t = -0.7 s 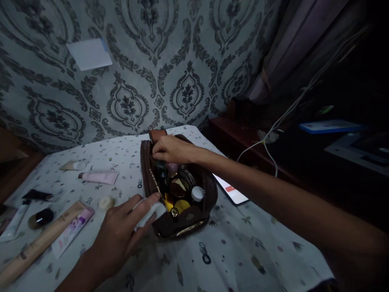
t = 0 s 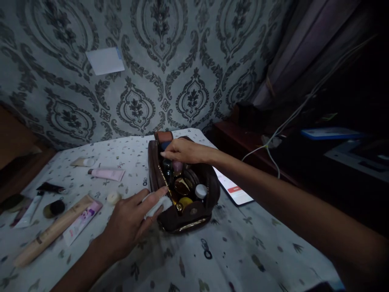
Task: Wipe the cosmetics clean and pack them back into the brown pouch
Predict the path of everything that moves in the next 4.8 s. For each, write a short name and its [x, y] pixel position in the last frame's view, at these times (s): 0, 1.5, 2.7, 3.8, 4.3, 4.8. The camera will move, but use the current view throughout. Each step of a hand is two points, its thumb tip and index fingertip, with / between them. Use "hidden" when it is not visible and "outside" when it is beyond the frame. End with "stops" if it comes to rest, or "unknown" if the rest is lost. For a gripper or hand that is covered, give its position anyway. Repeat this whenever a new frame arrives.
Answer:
white wiping cloth: [158, 206] hidden [70, 243] [80, 261] [90, 261] [67, 250]
pale pink tube with silver cap: [108, 174] [111, 175] [92, 267] [94, 265] [76, 264] [77, 268]
left hand: [157, 206]/[167, 188] [96, 181]/[108, 171] [73, 245]/[84, 235] [80, 263]/[89, 240] [87, 263]/[100, 238] [50, 230]/[68, 216]
right hand: [162, 154]/[177, 161] [95, 233]/[101, 237] [103, 284]/[102, 253] [105, 265]/[100, 244] [90, 264]/[98, 244] [85, 261]/[87, 250]

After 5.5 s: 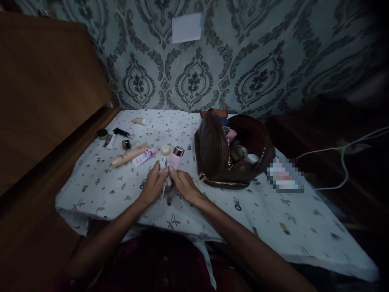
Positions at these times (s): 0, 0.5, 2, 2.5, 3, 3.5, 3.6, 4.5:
white wiping cloth: [165, 178] [153, 169] hidden hidden hidden [165, 164] [163, 156] [168, 167]
pale pink tube with silver cap: [174, 161] [164, 170] [162, 179] [153, 172] [155, 163] [168, 152] [164, 152] [166, 149]
left hand: [167, 167]/[166, 170] [156, 169]/[153, 173] [159, 171]/[157, 181] unknown
right hand: [167, 168]/[170, 183] [173, 162]/[174, 163] [164, 179]/[165, 173] [172, 167]/[174, 163] [161, 181]/[162, 169] [166, 181]/[168, 176] [165, 181]/[169, 178] [164, 179]/[169, 176]

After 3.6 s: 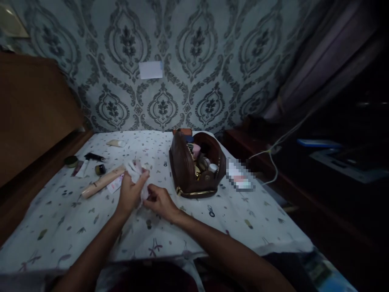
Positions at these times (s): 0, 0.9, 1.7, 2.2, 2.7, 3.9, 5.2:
white wiping cloth: [139, 177] [144, 187] [159, 180] [195, 167] [181, 175] [184, 180] [121, 190]
pale pink tube with silver cap: [140, 173] [142, 169] [185, 178] [230, 159] [214, 118] [194, 138] [191, 138]
left hand: [148, 170]/[144, 168] [151, 167]/[151, 166] [175, 183]/[172, 182] [210, 167]/[207, 164] [189, 172]/[195, 168] [192, 177]/[200, 172] [127, 182]/[125, 189]
right hand: [144, 202]/[147, 198] [143, 200]/[147, 196] [183, 177]/[181, 175] [256, 146]/[244, 153] [225, 108]/[220, 118] [197, 138]/[190, 137] [132, 186]/[129, 189]

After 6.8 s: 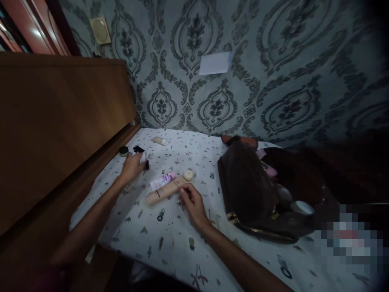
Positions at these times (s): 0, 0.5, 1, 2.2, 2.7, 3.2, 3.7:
white wiping cloth: [143, 158] [153, 169] [173, 191] [186, 216] [181, 200] [180, 201] [180, 205]
black cosmetic tube: [139, 150] [152, 164] [169, 182] [182, 184] [180, 190] [179, 189] [168, 206]
long beige tube: [167, 190] [154, 194] stops
left hand: [145, 161]/[145, 163] [147, 150]/[149, 152] [189, 180]/[183, 176] [200, 196]/[198, 195] [187, 177]/[186, 180] [187, 176]/[184, 176] [195, 210]/[192, 209]
right hand: [180, 188]/[180, 191] [181, 190]/[181, 193] [173, 202]/[176, 192] [188, 205]/[179, 194] [185, 209]/[181, 198] [187, 208]/[182, 190] [194, 201]/[189, 188]

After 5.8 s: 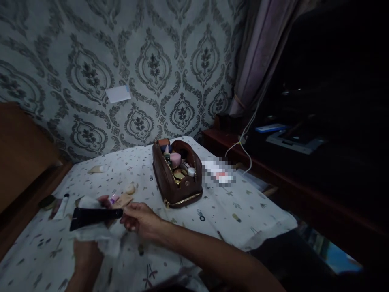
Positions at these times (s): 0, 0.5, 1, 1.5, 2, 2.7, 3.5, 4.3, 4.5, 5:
white wiping cloth: hidden [114, 215] [126, 209] [143, 200] [148, 193] [154, 194] [154, 193] [154, 195] stops
black cosmetic tube: [94, 217] [105, 194] [144, 192] [169, 184] [175, 182] [187, 158] [167, 144] [165, 146] [165, 146] hidden
right hand: [122, 206]/[124, 212] [120, 205]/[125, 207] [147, 188]/[146, 175] [176, 177]/[175, 169] [182, 180]/[180, 169] [194, 155]/[193, 150] [163, 148]/[163, 145] [162, 149]/[166, 152] [162, 149]/[166, 152] [162, 144]/[167, 151]

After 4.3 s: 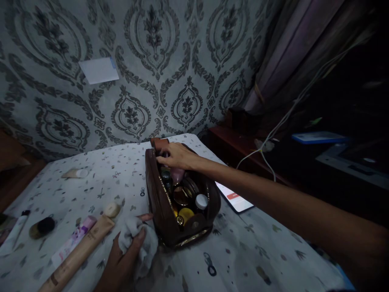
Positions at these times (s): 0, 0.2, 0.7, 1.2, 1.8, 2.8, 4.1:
white wiping cloth: [138, 241] [138, 242] [139, 242] [138, 242] [129, 245] outside [13, 279]
small jar with black lid: [42, 227] [42, 227] [42, 227] [42, 227] [42, 227] [42, 227] [39, 248]
left hand: [145, 225]/[144, 215] [145, 225]/[145, 215] [145, 225]/[146, 216] [143, 227]/[144, 216] [133, 231]/[138, 222] [26, 264]/[42, 256] [26, 255]/[44, 239]
right hand: [156, 158]/[162, 163] [156, 158]/[162, 161] [156, 151]/[163, 160] [159, 152]/[165, 158] [161, 148]/[167, 156] [78, 284]/[76, 286] [63, 274]/[68, 256]

